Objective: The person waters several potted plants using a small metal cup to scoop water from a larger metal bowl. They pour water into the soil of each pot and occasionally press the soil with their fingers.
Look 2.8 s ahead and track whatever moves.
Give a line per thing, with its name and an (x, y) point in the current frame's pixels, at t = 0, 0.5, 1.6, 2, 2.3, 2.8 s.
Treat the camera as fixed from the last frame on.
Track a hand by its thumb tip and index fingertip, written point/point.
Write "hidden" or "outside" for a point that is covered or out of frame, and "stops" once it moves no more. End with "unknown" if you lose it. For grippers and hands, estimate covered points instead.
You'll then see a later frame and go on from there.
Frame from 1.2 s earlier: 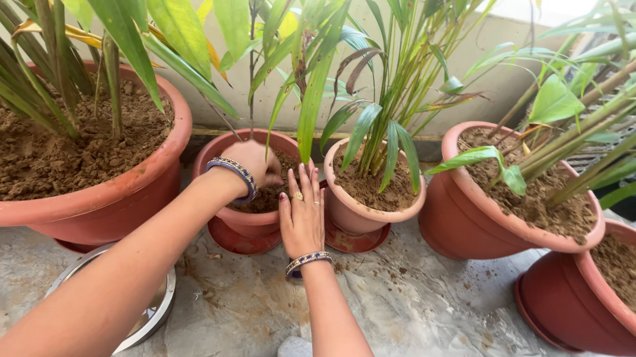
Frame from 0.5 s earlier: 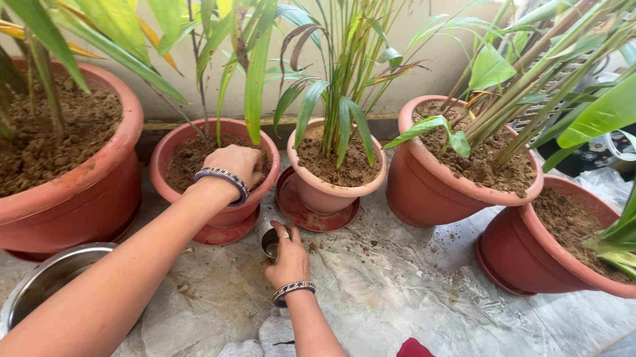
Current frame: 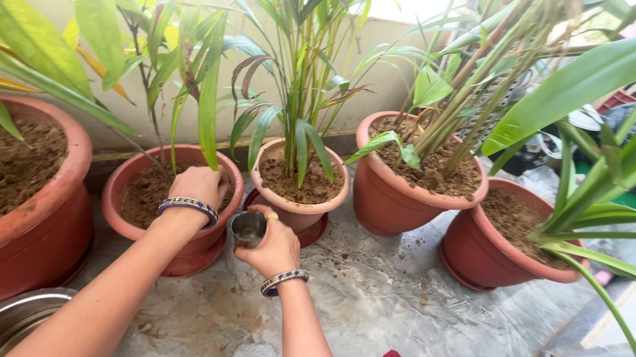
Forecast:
small metal cup: (248, 228) (303, 196) (320, 166) stops
left hand: (225, 180)/(221, 181) (285, 169)/(282, 159) (301, 180)/(287, 165) (298, 182)/(291, 166) stops
right hand: (236, 247)/(252, 209) (287, 208)/(315, 176) (313, 182)/(335, 153) (316, 186)/(334, 159) stops

